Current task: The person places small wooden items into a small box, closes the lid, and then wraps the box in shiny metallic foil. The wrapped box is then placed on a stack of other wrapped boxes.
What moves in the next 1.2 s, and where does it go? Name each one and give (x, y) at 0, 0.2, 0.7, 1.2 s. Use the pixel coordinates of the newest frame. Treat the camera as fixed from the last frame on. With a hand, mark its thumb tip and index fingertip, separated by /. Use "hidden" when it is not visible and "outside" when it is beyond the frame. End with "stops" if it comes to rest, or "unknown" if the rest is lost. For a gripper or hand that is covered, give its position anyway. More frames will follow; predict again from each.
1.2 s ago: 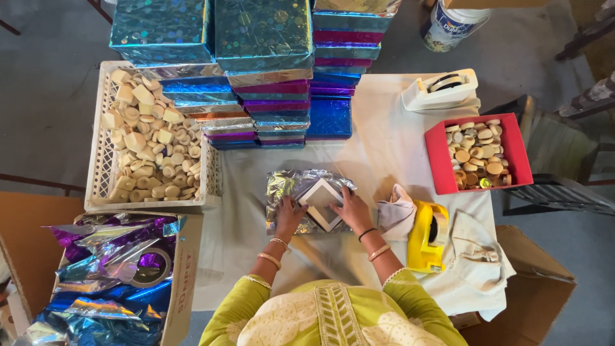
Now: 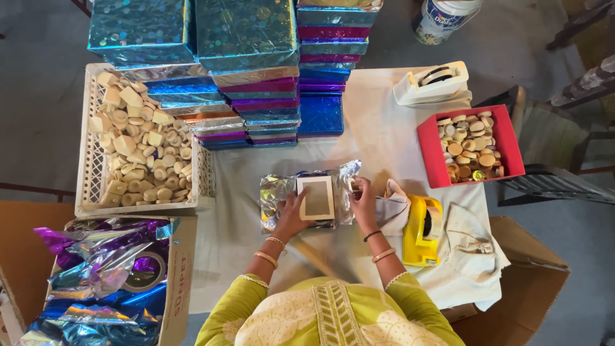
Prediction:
right hand: (349, 192)/(356, 178) (346, 198)/(352, 185) (333, 193)/(338, 193) (312, 198)/(315, 195)

